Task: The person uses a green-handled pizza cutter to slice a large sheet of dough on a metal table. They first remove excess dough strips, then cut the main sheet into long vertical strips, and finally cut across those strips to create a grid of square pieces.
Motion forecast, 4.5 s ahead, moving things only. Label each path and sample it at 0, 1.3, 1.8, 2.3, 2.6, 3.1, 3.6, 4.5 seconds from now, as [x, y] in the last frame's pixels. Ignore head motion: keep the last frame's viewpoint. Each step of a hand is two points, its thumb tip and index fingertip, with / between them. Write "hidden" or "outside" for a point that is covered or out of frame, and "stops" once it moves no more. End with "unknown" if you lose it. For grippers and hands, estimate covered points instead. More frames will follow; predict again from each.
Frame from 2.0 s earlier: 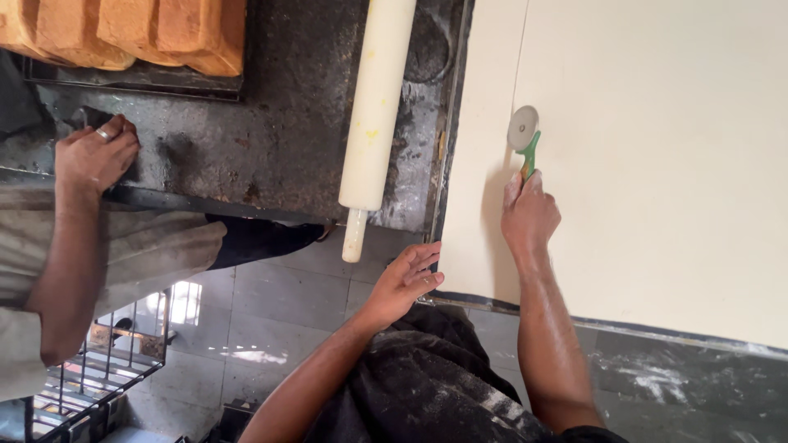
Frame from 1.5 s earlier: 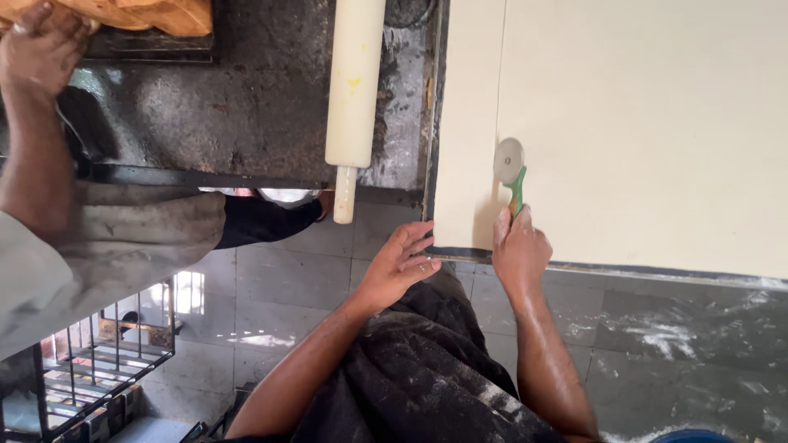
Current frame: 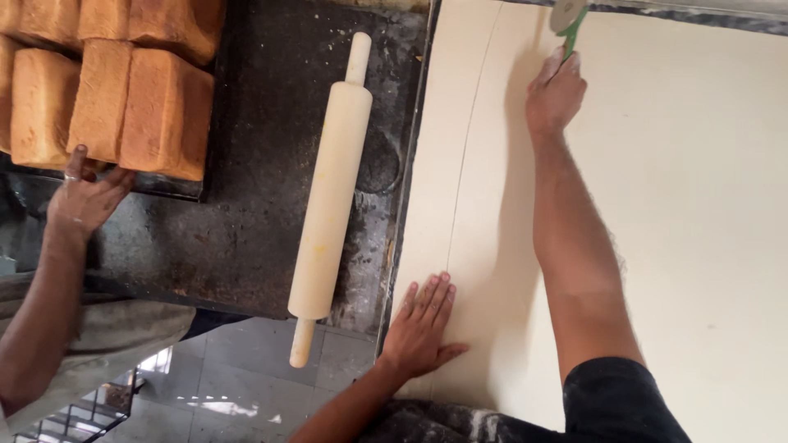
green-handled pizza cutter: [570, 26] [571, 39] [548, 129] [533, 222] [524, 282] [509, 393] [542, 368] [631, 39]
left hand: [467, 346]/[448, 286] [469, 347]/[450, 288] [468, 352]/[451, 292] [464, 390]/[453, 329] [464, 392]/[453, 330] [463, 393]/[452, 332] [466, 393]/[454, 332] [516, 380]/[500, 320]
right hand: [557, 54]/[552, 67] [562, 60]/[561, 74] [538, 153]/[539, 167] [524, 248]/[521, 261] [515, 309]/[513, 319] [501, 426]/[503, 434] [536, 398]/[523, 401] [619, 56]/[616, 71]

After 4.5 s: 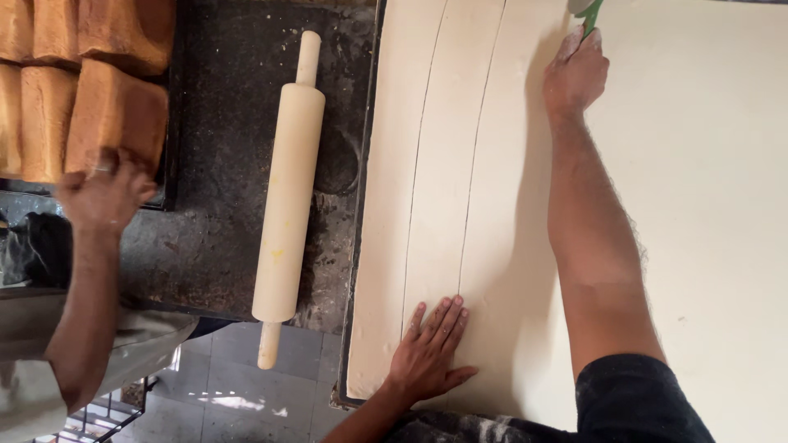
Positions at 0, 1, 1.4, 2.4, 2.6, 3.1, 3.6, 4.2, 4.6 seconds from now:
green-handled pizza cutter: [587, 12] [580, 57] [557, 160] [531, 374] [523, 431] [601, 284] [667, 24] [662, 10] [653, 25]
left hand: [476, 371]/[460, 311] [477, 370]/[460, 309] [477, 379]/[461, 317] [478, 402]/[462, 341] [477, 401]/[462, 341] [518, 392]/[492, 327] [542, 383]/[521, 318] stops
right hand: [576, 31]/[575, 48] [567, 82]/[569, 94] [546, 183]/[546, 198] [523, 403]/[526, 408] outside [588, 316]/[575, 315] [648, 56]/[643, 69] [648, 35]/[644, 47] [639, 50]/[638, 64]

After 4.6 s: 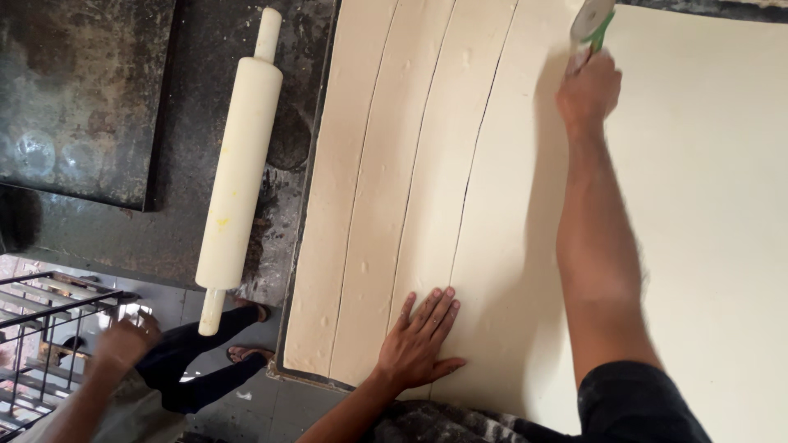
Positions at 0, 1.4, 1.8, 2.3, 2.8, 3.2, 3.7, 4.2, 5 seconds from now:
green-handled pizza cutter: [593, 30] [513, 353] [503, 423] [599, 173] [667, 18] [662, 24] [648, 65] [607, 196] [568, 364]
left hand: [466, 362]/[453, 302] [461, 391]/[448, 331] [461, 388]/[449, 330] [510, 373]/[497, 310] [519, 369]/[508, 306] [520, 370]/[508, 308] [520, 370]/[508, 308] [518, 372]/[508, 310] [512, 403]/[502, 342]
right hand: [580, 53]/[581, 67] [505, 380]/[513, 384] outside [583, 206]/[573, 213] [649, 43]/[641, 57] [646, 45]/[641, 59] [628, 92]/[631, 102] [595, 221]/[589, 233] [558, 393]/[563, 397]

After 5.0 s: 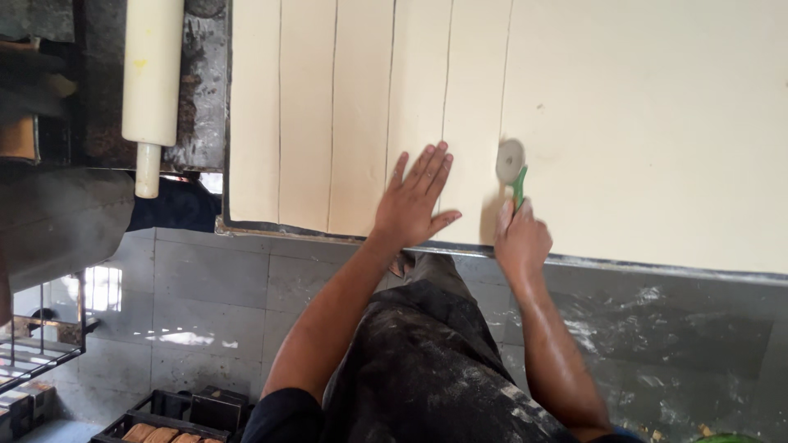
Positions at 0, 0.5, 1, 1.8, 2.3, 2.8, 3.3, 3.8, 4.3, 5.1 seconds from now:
green-handled pizza cutter: [515, 175] [524, 221] outside outside outside [594, 9] [581, 132] [564, 261] [676, 22] outside
left hand: [462, 214]/[447, 156] [464, 211]/[447, 154] [529, 183]/[513, 120] [530, 179]/[508, 124] [530, 179]/[510, 122] [525, 199]/[512, 140] [521, 218]/[508, 160] [523, 219]/[511, 159] [565, 200]/[540, 144] [591, 193]/[574, 134]
right hand: [507, 202]/[514, 212] [518, 251]/[515, 257] outside outside outside [582, 39]/[584, 53] [572, 160]/[571, 172] [560, 288]/[559, 299] [657, 63]/[641, 76] outside

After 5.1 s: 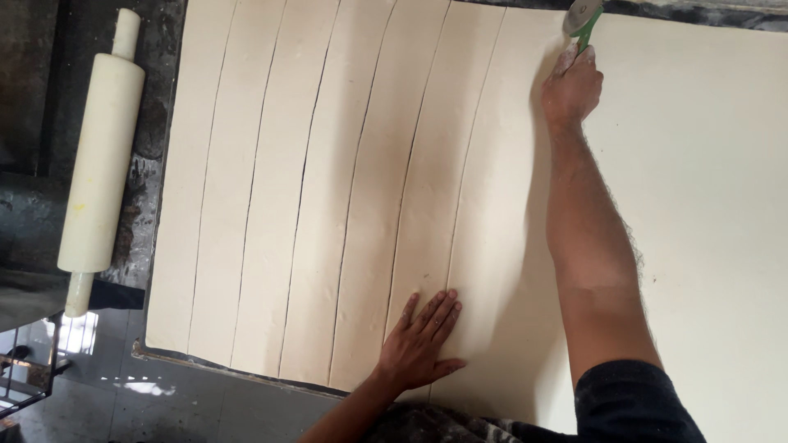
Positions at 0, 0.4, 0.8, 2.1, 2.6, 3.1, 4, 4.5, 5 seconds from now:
green-handled pizza cutter: [584, 25] [581, 17] [562, 95] [502, 414] [570, 291] [640, 40] [644, 30] [641, 35] [606, 154]
left hand: [466, 363]/[455, 303] [466, 362]/[456, 302] [466, 363]/[457, 302] [465, 397]/[454, 333] [497, 376]/[477, 314] [522, 371]/[506, 308] unknown
right hand: [569, 51]/[568, 61] [572, 34]/[574, 48] [548, 122]/[552, 133] outside [556, 327]/[551, 327] [623, 69]/[616, 79] [630, 48]/[623, 66] [624, 57]/[627, 68] [593, 180]/[593, 191]

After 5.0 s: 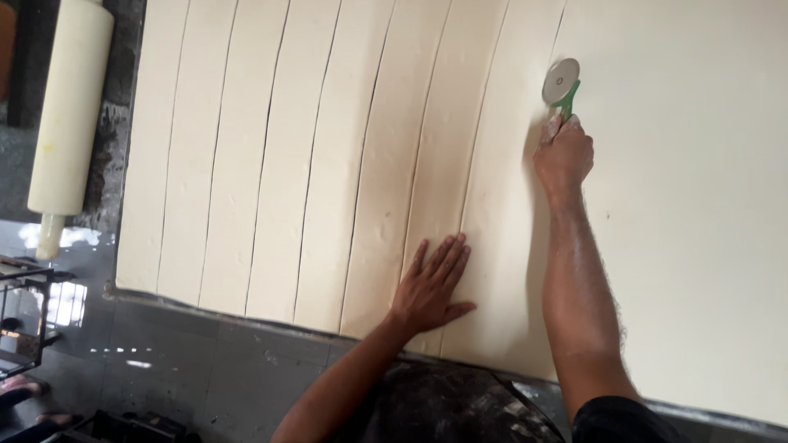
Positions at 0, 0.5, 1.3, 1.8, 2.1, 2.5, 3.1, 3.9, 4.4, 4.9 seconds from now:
green-handled pizza cutter: [564, 94] [542, 213] [511, 382] [608, 134] outside outside outside [609, 155] [585, 274] [559, 389]
left hand: [476, 305]/[464, 248] [473, 334]/[464, 277] [473, 335]/[464, 278] [519, 321]/[508, 261] [525, 323]/[513, 261] [525, 322]/[516, 262] [526, 322]/[518, 263] [526, 336]/[517, 274] [527, 357]/[519, 294] [527, 359]/[519, 295]
right hand: [552, 120]/[553, 133] [533, 237]/[535, 247] [506, 410]/[505, 416] [589, 168]/[578, 176] [629, 26]/[621, 37] outside/[637, 11] outside/[642, 7] [596, 179]/[591, 193] [574, 299]/[574, 309] [553, 419]/[555, 428]

